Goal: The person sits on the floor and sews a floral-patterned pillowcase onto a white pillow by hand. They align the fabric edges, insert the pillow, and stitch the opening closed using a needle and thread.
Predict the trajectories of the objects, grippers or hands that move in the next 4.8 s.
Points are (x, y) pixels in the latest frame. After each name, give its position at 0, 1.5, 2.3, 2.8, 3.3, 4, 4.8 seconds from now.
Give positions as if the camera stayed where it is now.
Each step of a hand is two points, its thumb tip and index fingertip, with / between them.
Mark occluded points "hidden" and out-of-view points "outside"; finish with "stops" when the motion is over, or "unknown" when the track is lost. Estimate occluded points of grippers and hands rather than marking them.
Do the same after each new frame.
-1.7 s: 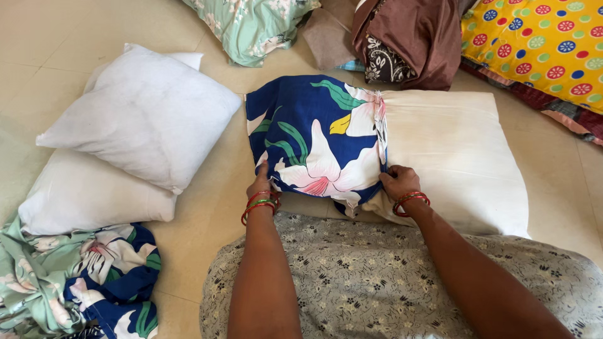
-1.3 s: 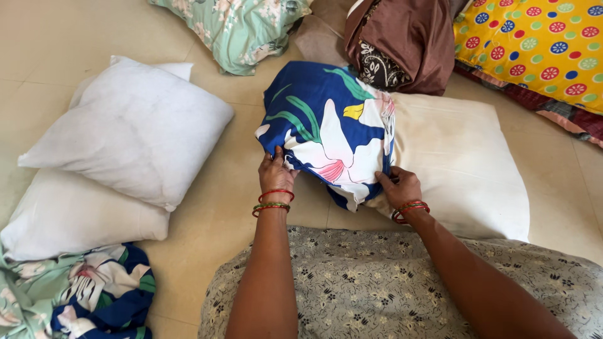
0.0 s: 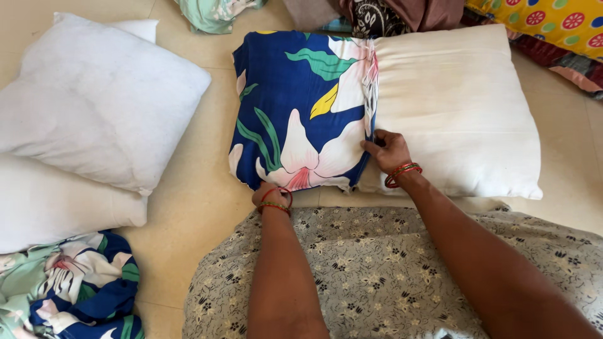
blue floral pillowcase: (303, 111) (300, 65) (321, 94) (320, 94) (372, 105) stops
long cream-white pillow: (438, 113) (434, 110) (411, 194) (394, 213) (400, 229) (397, 240) (390, 236)
left hand: (263, 181)/(269, 184) (343, 131)/(312, 129) (282, 172)/(277, 151) (280, 167)/(271, 149) (310, 152)/(305, 144) (328, 167)/(319, 168) (332, 161)/(330, 163)
right hand: (363, 144)/(368, 146) (398, 131)/(390, 124) (281, 212)/(289, 198) (426, 138)/(448, 147) (470, 191)/(479, 182) (352, 150)/(339, 138) (333, 154)/(335, 106)

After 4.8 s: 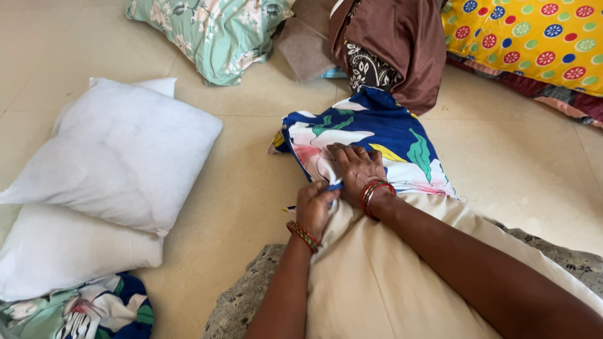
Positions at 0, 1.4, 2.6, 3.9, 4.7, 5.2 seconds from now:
long cream-white pillow: (396, 264) (399, 267) (409, 269) (405, 269) (402, 260) (403, 266)
left hand: (335, 194)/(334, 196) (302, 187)/(310, 190) (348, 225)/(334, 223) (310, 187)/(308, 189) (301, 168)/(307, 169) (297, 176)/(299, 174)
right hand: (336, 188)/(334, 146) (334, 216)/(318, 184) (387, 184)/(377, 173) (354, 200)/(349, 187) (325, 144)/(322, 143) (329, 170)/(328, 167)

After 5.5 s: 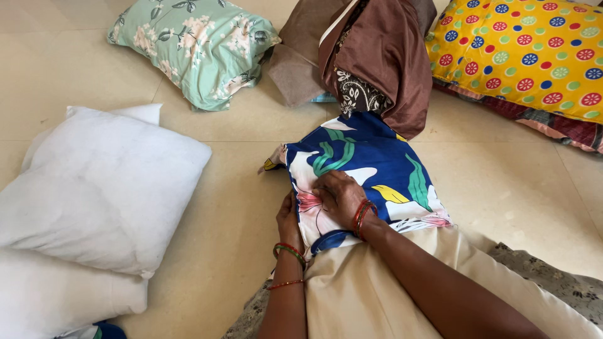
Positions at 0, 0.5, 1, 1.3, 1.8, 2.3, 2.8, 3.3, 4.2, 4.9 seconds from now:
left hand: (297, 198)/(299, 189) (299, 203)/(301, 202) (297, 206)/(301, 206) (299, 209)/(302, 209) (298, 209)/(303, 208) (289, 191)/(288, 192) (301, 195)/(302, 191) (313, 206)/(313, 203) (304, 192)/(303, 186) (305, 207)/(297, 209)
right hand: (319, 192)/(318, 188) (317, 191)/(317, 187) (318, 189)/(321, 185) (324, 191)/(320, 189) (322, 195)/(319, 192) (333, 205)/(331, 205) (325, 187)/(316, 176) (324, 185)/(321, 183) (328, 180)/(325, 176) (314, 199)/(304, 185)

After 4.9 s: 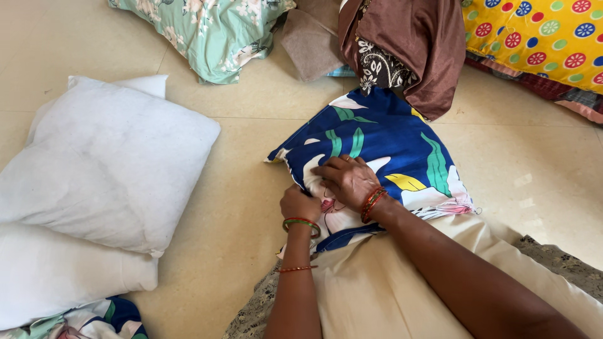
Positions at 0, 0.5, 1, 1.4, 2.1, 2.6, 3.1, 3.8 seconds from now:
blue floral pillowcase: (375, 158) (385, 157) (383, 158) (384, 157) (377, 160) (371, 159) (368, 161) (354, 164)
left hand: (315, 193)/(307, 194) (332, 190)/(327, 171) (329, 188)/(325, 174) (316, 173)/(315, 160) (307, 190)/(303, 189) (314, 216)/(301, 213) (332, 187)/(332, 186) (318, 208)/(315, 206)
right hand: (326, 186)/(315, 171) (366, 182)/(356, 179) (338, 180)/(338, 178) (334, 184)/(332, 154) (338, 174)/(332, 157) (337, 191)/(331, 181) (373, 170)/(363, 151) (382, 183)/(377, 172)

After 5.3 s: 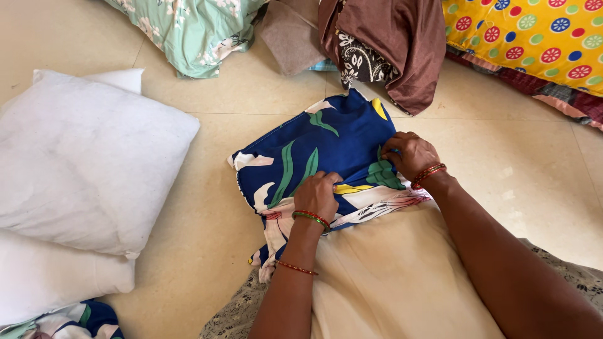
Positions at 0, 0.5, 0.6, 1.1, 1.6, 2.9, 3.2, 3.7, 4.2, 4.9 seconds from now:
blue floral pillowcase: (328, 165) (331, 168) (329, 167) (328, 164) (319, 171) (322, 161) (366, 89) (327, 160) (294, 198) (301, 197)
long cream-white pillow: (394, 267) (395, 269) (393, 268) (391, 265) (392, 262) (405, 268) (460, 249) (484, 296) (471, 328) (465, 320)
left hand: (329, 191)/(340, 182) (330, 192)/(340, 187) (330, 191)/(341, 186) (327, 190)/(337, 184) (383, 154)/(370, 142) (360, 145)/(354, 147) (395, 83)/(363, 83) (350, 148)/(308, 127) (297, 207)/(279, 197) (272, 145)/(261, 149)
right hand: (388, 155)/(387, 154) (406, 167)/(399, 178) (402, 164)/(398, 175) (391, 151)/(400, 144) (389, 156)/(383, 145) (381, 160)/(383, 160) (415, 87)/(446, 77) (358, 190)/(377, 147) (325, 209)/(326, 185) (389, 200)/(352, 176)

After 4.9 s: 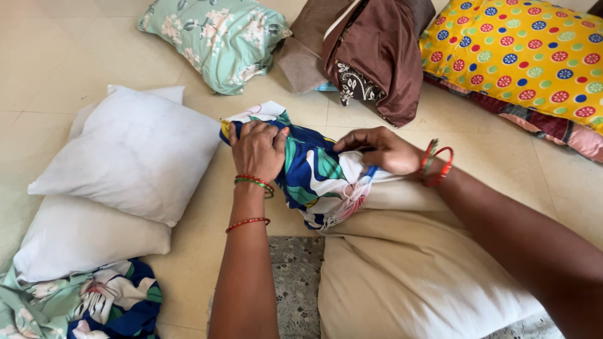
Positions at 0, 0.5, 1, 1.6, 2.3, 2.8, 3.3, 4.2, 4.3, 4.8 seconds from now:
blue floral pillowcase: (303, 166) (310, 163) (313, 162) (265, 83) (282, 173) (284, 174) (281, 182) (278, 174) (279, 174) (280, 168)
long cream-white pillow: (410, 250) (409, 247) (414, 246) (451, 119) (461, 168) (464, 171) (459, 170) (424, 160) (423, 162) (434, 154)
left hand: (286, 130)/(278, 135) (286, 129)/(283, 127) (283, 162)/(277, 133) (231, 93)/(197, 70) (352, 165)/(337, 143) (360, 130)/(354, 131) (381, 131)/(379, 129) (275, 148)/(264, 143) (276, 149)/(265, 143) (308, 169)/(280, 133)
right hand: (361, 167)/(337, 150) (386, 170)/(382, 163) (396, 185)/(399, 147) (421, 44)/(410, 9) (379, 155)/(390, 123) (388, 158)/(379, 147) (385, 157)/(387, 143) (319, 157)/(323, 156) (324, 157)/(327, 157) (363, 141)/(379, 97)

